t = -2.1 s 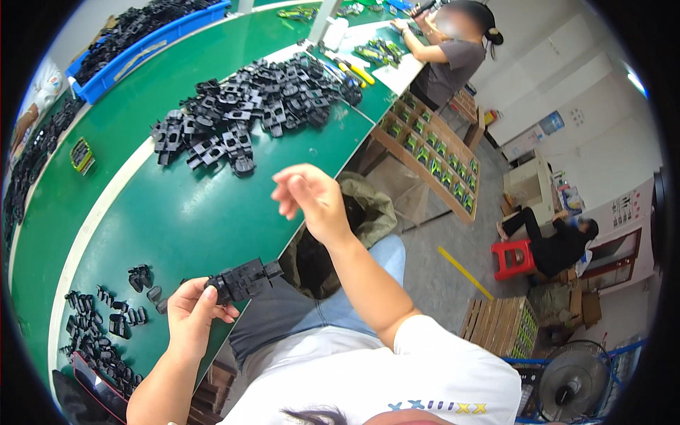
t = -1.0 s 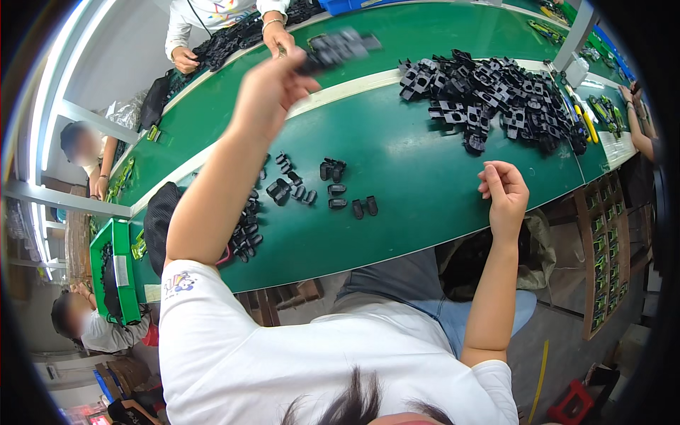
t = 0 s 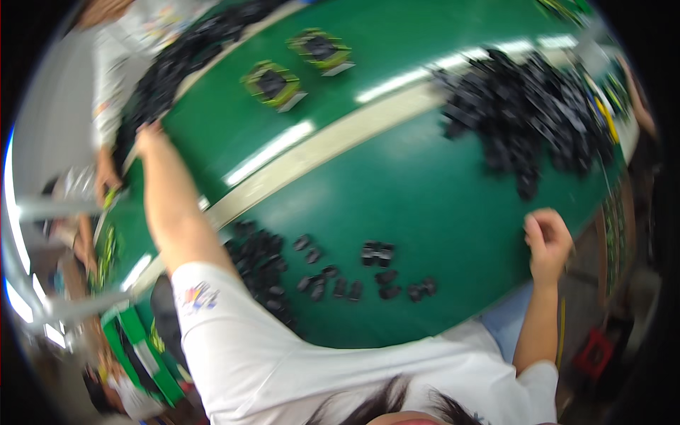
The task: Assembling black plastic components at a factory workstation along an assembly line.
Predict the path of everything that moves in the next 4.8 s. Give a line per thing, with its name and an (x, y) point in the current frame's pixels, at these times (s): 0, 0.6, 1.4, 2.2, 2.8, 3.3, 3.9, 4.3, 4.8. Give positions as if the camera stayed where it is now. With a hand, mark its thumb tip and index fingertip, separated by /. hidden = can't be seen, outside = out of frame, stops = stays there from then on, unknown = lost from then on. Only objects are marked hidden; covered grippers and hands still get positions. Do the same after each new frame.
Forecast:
black plastic toy car chassis: (526, 175) (529, 176) (379, 277) (448, 292) (455, 302) (454, 296) (458, 293) (461, 285) (156, 107)
small black twin-seat piece: (422, 289) (422, 289) (415, 290) (446, 279) (449, 286) (447, 281) (450, 278) hidden hidden
left hand: (127, 136)/(131, 136) (185, 109)/(194, 99) (346, 268)/(361, 240) (431, 281)/(436, 260) (436, 291)/(443, 271) (431, 281)/(438, 262) (428, 282)/(437, 265) (424, 273)/(433, 262) (145, 126)/(152, 128)
right hand: (522, 215)/(524, 217) (506, 177)/(538, 161) (429, 299)/(431, 288) (452, 283)/(463, 277) (460, 279)/(464, 256) (464, 279)/(468, 253) (469, 277)/(474, 251) (477, 265)/(480, 238) (494, 240)/(502, 233)

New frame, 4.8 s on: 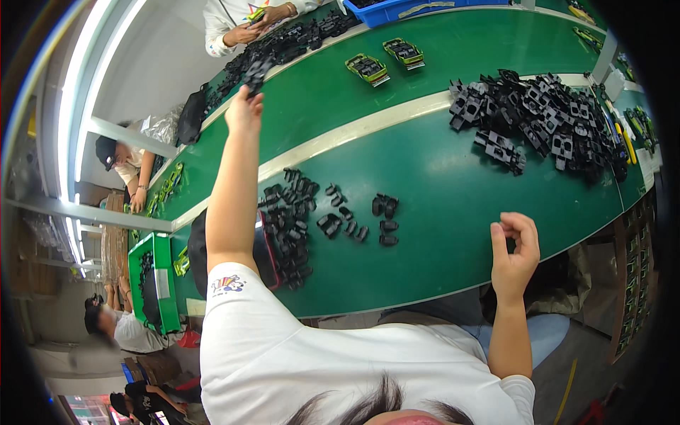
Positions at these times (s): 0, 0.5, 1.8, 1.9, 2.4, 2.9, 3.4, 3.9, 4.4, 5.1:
black plastic toy car chassis: (499, 150) (499, 150) (332, 165) (340, 158) (436, 228) (436, 240) (434, 238) (433, 237) (443, 242) (444, 243)
small black twin-seat piece: (385, 207) (385, 207) (390, 201) (397, 193) (467, 198) (466, 209) (438, 246) stops
left hand: (244, 87)/(248, 91) (217, 98)/(220, 103) (332, 174)/(338, 167) (338, 178)/(341, 170) (419, 245)/(427, 224) (418, 245)/(429, 230) (419, 246)/(428, 227) (418, 248)/(429, 227) (421, 251)/(431, 230) (420, 245)/(427, 230)
right hand: (495, 226)/(503, 220) (485, 232)/(495, 233) (390, 197)/(398, 179) (397, 200)/(405, 182) (472, 205)/(482, 190) (479, 211)/(477, 200) (449, 247)/(453, 243) (446, 247)/(449, 244) (451, 244)/(459, 228) (452, 243)/(456, 230)

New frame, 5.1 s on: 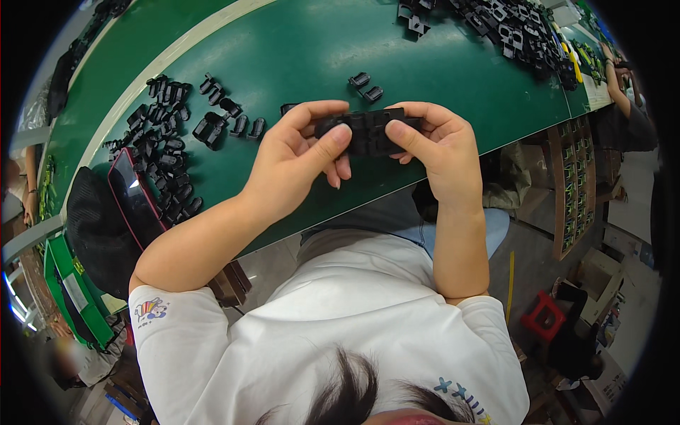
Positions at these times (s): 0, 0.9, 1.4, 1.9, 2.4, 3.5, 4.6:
black plastic toy car chassis: (364, 133) (367, 119) (111, 16) hidden hidden hidden hidden
black plastic toy car chassis: (414, 17) (414, 17) (414, 17) (414, 17) (414, 15) (373, 187) (366, 146)
small black twin-seat piece: (365, 87) (365, 87) (365, 87) (365, 87) (365, 87) (357, 83) (376, 146)
left hand: (342, 131)/(347, 113) (319, 111)/(338, 116) (97, 33)/(103, 36) (90, 41)/(96, 51) outside (359, 159)/(368, 157) (346, 138)/(354, 125)
right hand: (388, 125)/(387, 109) (411, 107)/(403, 93) (425, 95)/(430, 94) (424, 97)/(433, 97) (390, 43)/(404, 30) (356, 87)/(370, 74) (384, 149)/(389, 122)

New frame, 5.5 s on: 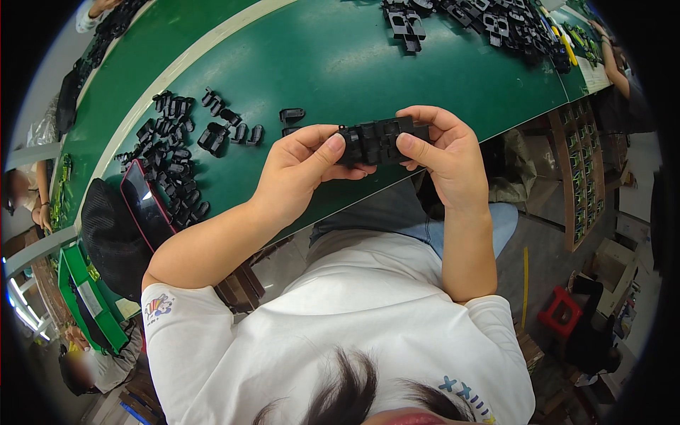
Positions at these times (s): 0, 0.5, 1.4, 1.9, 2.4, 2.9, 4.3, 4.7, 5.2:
black plastic toy car chassis: (380, 142) (376, 138) (126, 23) hidden hidden hidden hidden hidden hidden
black plastic toy car chassis: (406, 28) (406, 28) (406, 28) (406, 28) (348, 70) (256, 71) (336, 126) (340, 129) (342, 135)
small black twin-seat piece: (292, 121) (292, 121) (292, 121) (292, 121) (292, 121) hidden (348, 123) (343, 129) (343, 135)
left hand: (333, 133)/(354, 133) (330, 129)/(354, 130) (121, 28)/(124, 31) (114, 20)/(115, 29) (231, 45)/(260, 44) (209, 82)/(229, 62) (314, 131)/(324, 106) (316, 131)/(328, 108) (323, 135)/(332, 113)
right hand: (400, 137)/(399, 115) (398, 133)/(396, 111) (421, 101)/(433, 91) (415, 95)/(429, 88) (362, 97)/(375, 50) (323, 129)/(298, 121) (359, 123)/(365, 99) (356, 123)/(361, 106) (351, 121)/(357, 114)

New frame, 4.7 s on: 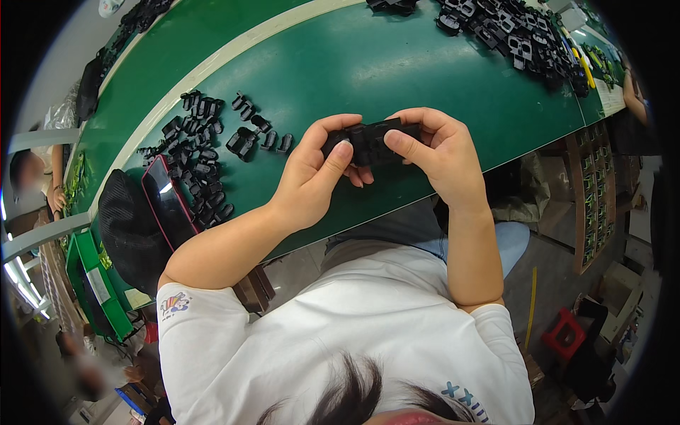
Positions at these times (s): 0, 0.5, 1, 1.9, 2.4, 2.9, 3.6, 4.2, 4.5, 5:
black plastic toy car chassis: (369, 145) (370, 150) (368, 148) (381, 133) outside hidden hidden hidden hidden hidden
black plastic toy car chassis: hidden hidden hidden (461, 11) (461, 11) (461, 11) (442, 49) (347, 135) (352, 140) (365, 224)
left hand: (347, 144)/(358, 123) (352, 149)/(361, 128) (361, 154)/(358, 126) (341, 127)/(353, 130) (158, 21)/(164, 22) (127, 19)/(130, 21) (294, 99)/(299, 87) (336, 160)/(325, 158) (337, 158)/(318, 145) (357, 207)/(367, 195)
right hand: (384, 139)/(389, 123) (380, 137)/(386, 130) (387, 139)/(387, 125) (395, 136)/(402, 111) (428, 106)/(440, 89) (426, 119)/(435, 116) (392, 87)/(415, 53) (377, 127)/(329, 114) (367, 148)/(363, 119) (344, 113)/(337, 86)

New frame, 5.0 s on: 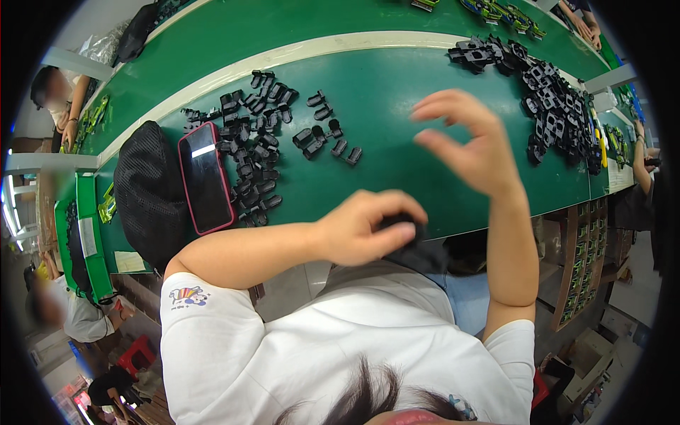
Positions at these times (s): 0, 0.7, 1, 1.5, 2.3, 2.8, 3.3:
black plastic toy car chassis: (412, 244) (405, 174) (402, 179) (400, 182) (417, 178) (421, 179) (410, 176)
small black twin-seat piece: (346, 152) (435, 183) (416, 180) (400, 183) hidden hidden (407, 176)
left hand: (406, 229)/(414, 220) (385, 168)/(389, 153) (388, 173)/(393, 159) (387, 179)/(393, 164) (406, 176)/(408, 161) (408, 173)/(413, 160) (387, 162)/(397, 155)
right hand: (422, 146)/(422, 121) (442, 179)/(442, 164) (423, 182)/(425, 175) (420, 176)/(427, 160) (431, 175)/(433, 161) (434, 182)/(434, 160) (426, 174)/(420, 157)

